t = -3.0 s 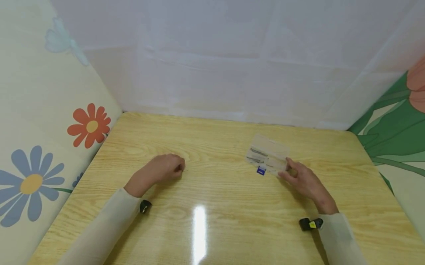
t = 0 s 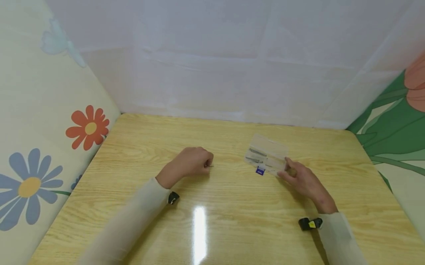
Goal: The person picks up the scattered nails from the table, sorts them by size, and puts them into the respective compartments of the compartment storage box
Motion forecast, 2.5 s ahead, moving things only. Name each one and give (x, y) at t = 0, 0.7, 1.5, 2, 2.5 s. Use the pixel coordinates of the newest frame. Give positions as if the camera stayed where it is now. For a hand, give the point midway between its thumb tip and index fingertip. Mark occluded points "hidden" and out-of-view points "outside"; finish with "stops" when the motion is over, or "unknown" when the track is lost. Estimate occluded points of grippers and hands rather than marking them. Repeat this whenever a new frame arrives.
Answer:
small metal nail: (211, 166) (242, 165) (269, 166) hidden hidden
left hand: (199, 167) (228, 165) (257, 165) (263, 161) (251, 160)

